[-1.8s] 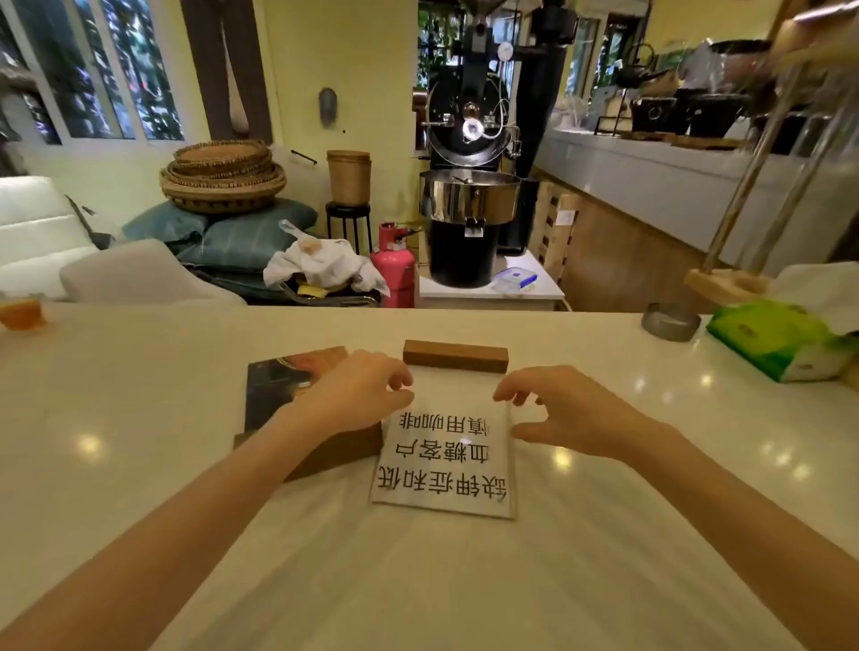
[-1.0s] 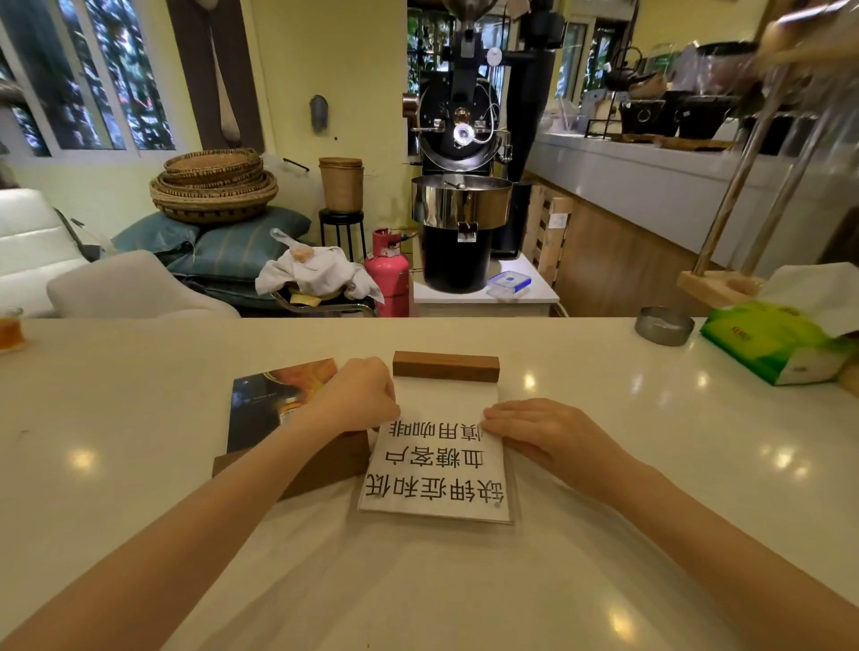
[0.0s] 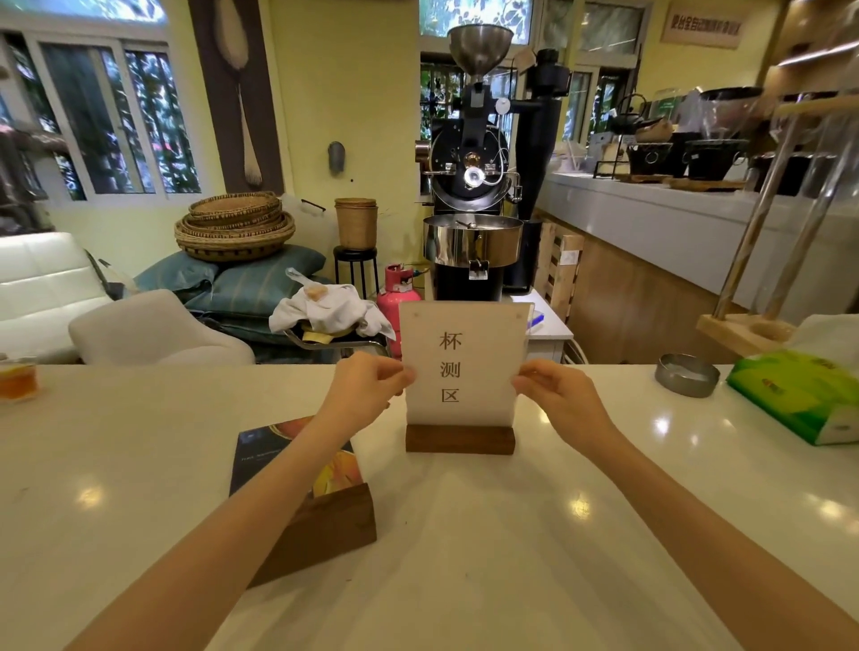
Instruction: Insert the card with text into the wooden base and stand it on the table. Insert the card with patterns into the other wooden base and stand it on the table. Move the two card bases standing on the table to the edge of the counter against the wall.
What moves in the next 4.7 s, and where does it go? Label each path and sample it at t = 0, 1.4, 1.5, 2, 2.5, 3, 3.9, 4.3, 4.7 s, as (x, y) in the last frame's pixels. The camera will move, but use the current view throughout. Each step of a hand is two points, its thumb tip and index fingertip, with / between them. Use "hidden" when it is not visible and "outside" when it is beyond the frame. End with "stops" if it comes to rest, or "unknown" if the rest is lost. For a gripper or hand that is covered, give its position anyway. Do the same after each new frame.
white text sign with wooden base: (462, 377) (465, 370) (465, 370) (465, 370) (465, 370) (465, 370) (460, 371) (468, 381) (555, 402)
picture sign with wooden base: (317, 486) (275, 495) (273, 496) (274, 487) (268, 458) (272, 472) (289, 461) (308, 455) (410, 454)
left hand: (412, 367)/(412, 364) (215, 481)/(222, 499) (219, 492)/(232, 503) (237, 510)/(245, 492) (244, 488)/(230, 461) (244, 491)/(232, 470) (271, 483)/(270, 466) (286, 486)/(284, 464) (412, 473)/(422, 505)
right hand: (516, 378)/(507, 372) (358, 466)/(355, 472) (351, 473)/(350, 475) (344, 472)/(346, 464) (358, 448)/(354, 436) (363, 453)/(357, 443) (497, 408)/(512, 383) (507, 413)/(512, 401) (590, 443)/(598, 435)

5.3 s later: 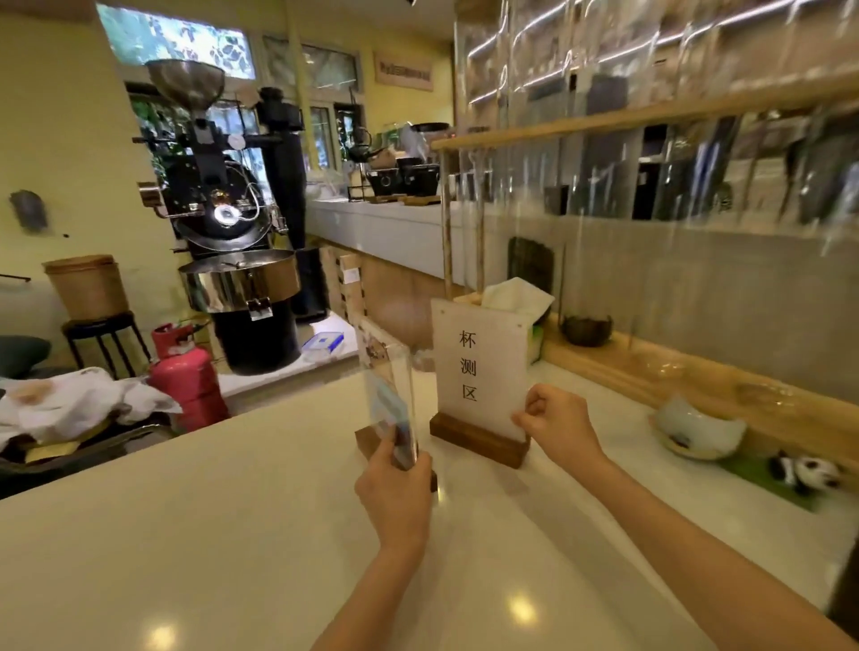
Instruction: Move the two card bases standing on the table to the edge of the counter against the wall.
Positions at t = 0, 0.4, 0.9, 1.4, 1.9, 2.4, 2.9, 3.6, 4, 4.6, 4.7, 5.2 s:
white text sign with wooden base: (479, 381) (573, 346) (618, 317) (641, 307) (649, 310) stops
picture sign with wooden base: (391, 407) (503, 364) (558, 342) (569, 340) (571, 336) (571, 342) (578, 345) stops
left hand: (421, 451)/(396, 418) (535, 406)/(506, 381) (592, 381)/(563, 361) (606, 378)/(578, 358) (602, 385)/(574, 354) (575, 409)/(568, 384) (572, 414)/(571, 382) (578, 418)/(574, 386) stops
right hand: (514, 417)/(522, 415) (585, 388)/(591, 383) (615, 371)/(614, 362) (625, 361)/(623, 354) (638, 354)/(639, 361) (598, 348)/(594, 341) (608, 352)/(604, 345) stops

